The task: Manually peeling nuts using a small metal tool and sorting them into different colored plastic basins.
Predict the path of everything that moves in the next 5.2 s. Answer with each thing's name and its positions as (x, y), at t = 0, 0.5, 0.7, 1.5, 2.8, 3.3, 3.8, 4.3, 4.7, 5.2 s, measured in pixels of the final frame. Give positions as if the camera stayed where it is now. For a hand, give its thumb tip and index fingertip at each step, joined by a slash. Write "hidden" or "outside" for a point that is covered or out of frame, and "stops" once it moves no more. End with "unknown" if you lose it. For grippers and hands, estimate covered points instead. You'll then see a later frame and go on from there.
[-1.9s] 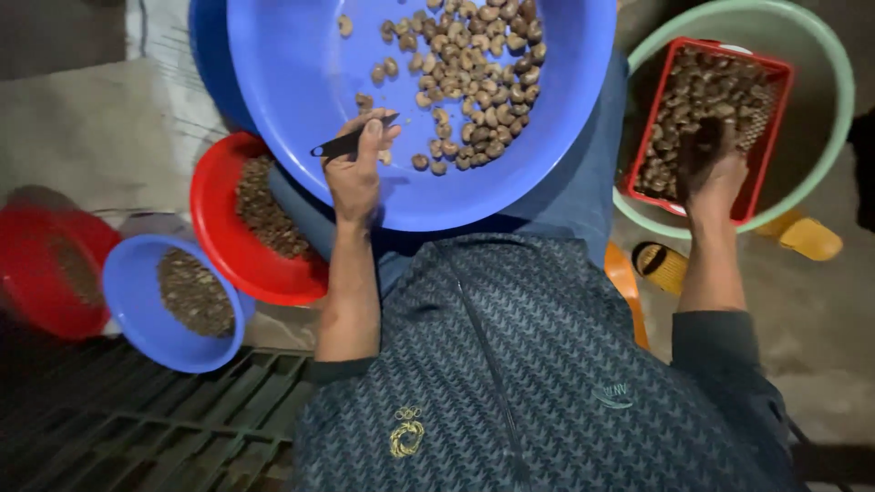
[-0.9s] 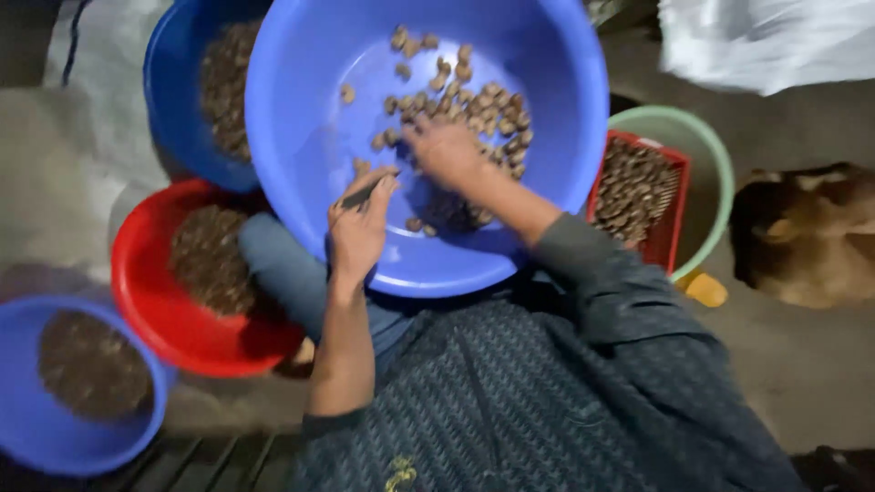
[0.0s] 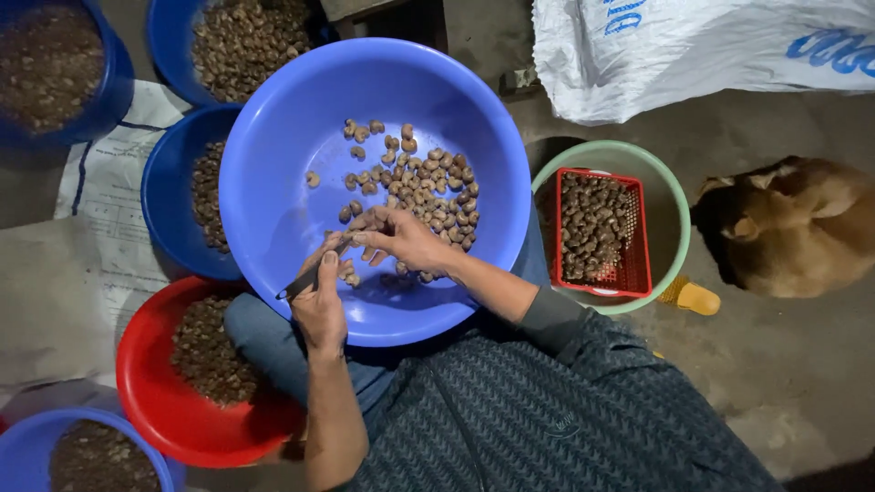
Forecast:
brown cashew nut: (347, 238) (344, 242) (339, 245) (452, 185) hidden hidden hidden hidden hidden hidden
brown cashew nut: hidden hidden hidden hidden hidden (369, 251) (350, 248) (350, 250) (354, 246) (358, 248)
right hand: (362, 236)/(356, 228) (350, 248)/(353, 240) (347, 251)/(347, 241) (459, 195)/(461, 179) (407, 261)/(399, 243) (378, 258)/(372, 241) (354, 259)/(348, 235) (353, 261)/(341, 227) (360, 256)/(352, 239) (359, 255)/(352, 236)

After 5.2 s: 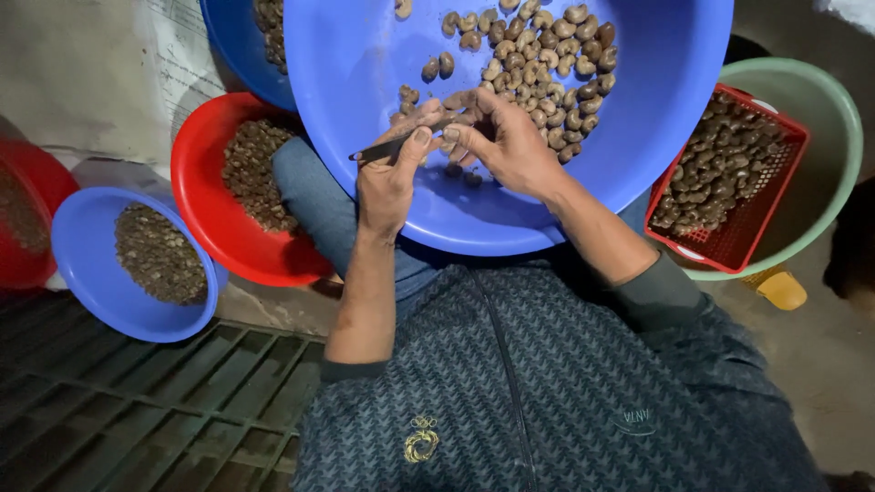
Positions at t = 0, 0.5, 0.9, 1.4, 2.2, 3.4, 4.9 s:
left hand: (425, 135)/(429, 111) (423, 135)/(430, 114) (417, 129)/(429, 115) (422, 131)/(430, 117) (434, 122)/(440, 104) (433, 128)/(446, 118) (428, 132)/(437, 113)
right hand: (449, 135)/(446, 106) (451, 137)/(454, 108) (449, 139)/(463, 123) (464, 130)/(452, 128) (721, 197)/(727, 191) (508, 172)/(511, 149) (453, 151)/(456, 110)

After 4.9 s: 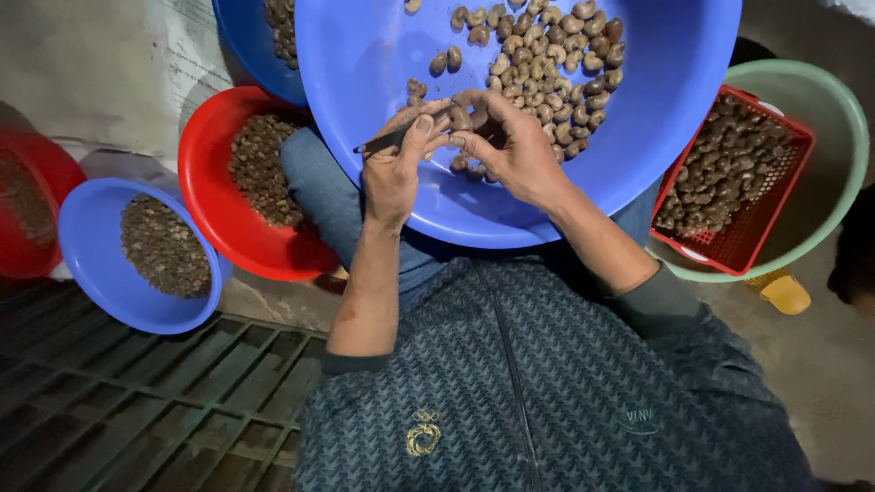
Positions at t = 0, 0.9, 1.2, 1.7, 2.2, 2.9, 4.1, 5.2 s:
small dark metal peeling knife: (395, 137) (399, 140) (401, 144) (407, 139) (426, 135) (414, 133) (419, 138) (407, 151)
brown cashew nut: (459, 120) (463, 122) (463, 121) (505, 110) hidden hidden hidden hidden
left hand: (428, 124)/(437, 105) (434, 130)/(443, 115) (434, 127)/(447, 114) (438, 133)/(453, 117) (455, 130)/(464, 118) (441, 126)/(446, 104) (445, 132)/(455, 111) (441, 134)/(454, 118)
right hand: (453, 143)/(456, 102) (465, 140)/(466, 113) (469, 129)/(465, 116) (509, 117)/(498, 133) (752, 185)/(747, 181) (513, 118)/(506, 93) (474, 132)/(469, 118) (474, 127)/(467, 96)

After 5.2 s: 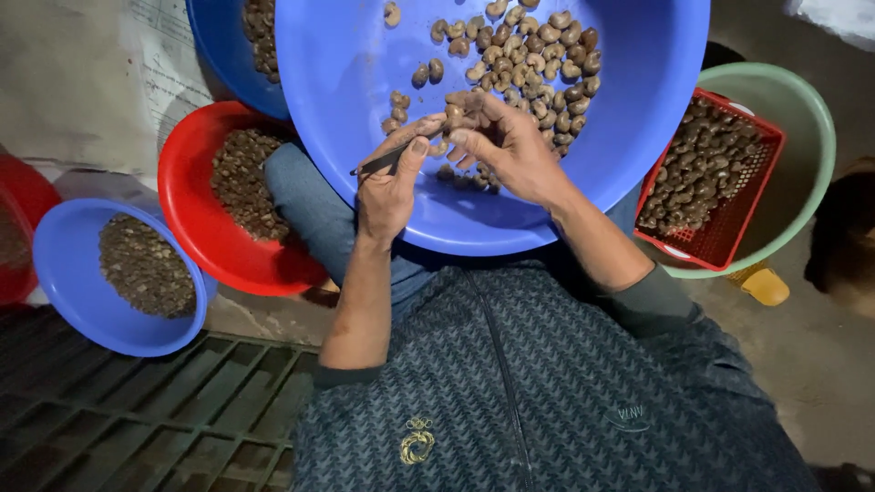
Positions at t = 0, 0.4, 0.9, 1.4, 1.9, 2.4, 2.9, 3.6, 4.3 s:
small dark metal peeling knife: (390, 157) (388, 160) (391, 162) (395, 154) (408, 140) (415, 139) (413, 144) (400, 142) (403, 150)
brown cashew nut: (453, 119) (451, 126) (452, 133) (468, 136) hidden hidden hidden hidden hidden
left hand: (424, 140)/(436, 123) (422, 143)/(436, 126) (428, 146)/(441, 131) (426, 140)/(435, 127) (438, 131)/(445, 118) (446, 134)/(452, 120) (437, 139)/(449, 126) stops
right hand: (456, 131)/(449, 101) (449, 143)/(445, 118) (447, 151)/(469, 137) (463, 148)/(470, 122) (727, 191)/(772, 173) (727, 116)/(743, 95) (536, 122)/(536, 103) (465, 129)/(463, 110) (453, 142)/(459, 120)

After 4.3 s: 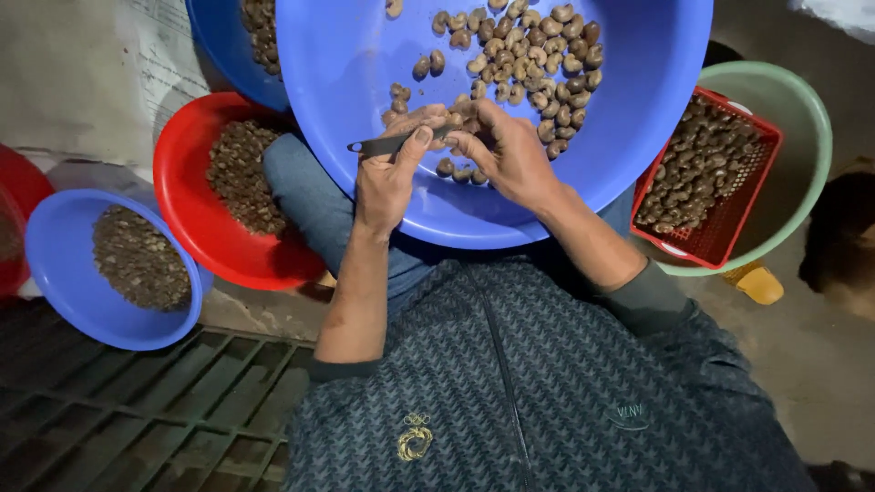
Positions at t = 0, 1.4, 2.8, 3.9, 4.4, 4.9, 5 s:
small dark metal peeling knife: (395, 142) (388, 148) (410, 130) (382, 97) (359, 101) (381, 107) (393, 110)
left hand: (427, 128)/(443, 114) (417, 134)/(432, 121) (444, 124)/(452, 111) (409, 83)/(410, 63) (386, 81)/(385, 59) (420, 96)/(431, 81) (430, 106)/(441, 91)
right hand: (447, 135)/(453, 113) (449, 144)/(466, 128) (739, 197)/(746, 168) (478, 112)/(479, 95) (440, 79)/(442, 61) (450, 103)/(447, 72) (456, 113)/(454, 81)

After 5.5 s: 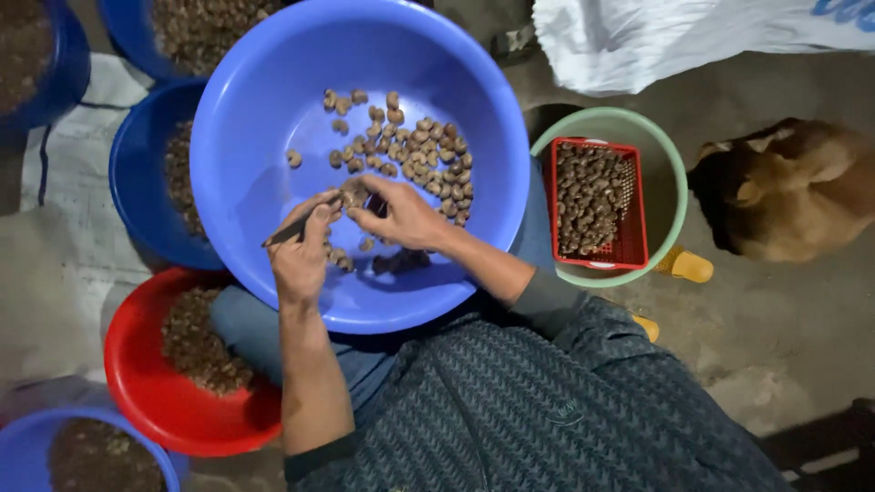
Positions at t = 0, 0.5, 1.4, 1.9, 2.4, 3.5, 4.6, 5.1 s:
left hand: (323, 206)/(331, 198) (322, 207)/(329, 199) (315, 207)/(318, 198) (323, 208)/(320, 195) (318, 216)/(313, 204) (323, 210)/(330, 201) (310, 215)/(316, 205) (325, 212)/(330, 203)
right hand: (351, 213)/(351, 194) (358, 213)/(351, 196) (533, 170)/(535, 142) (595, 177)/(602, 152) (414, 173)/(382, 150) (346, 205)/(345, 191) stops

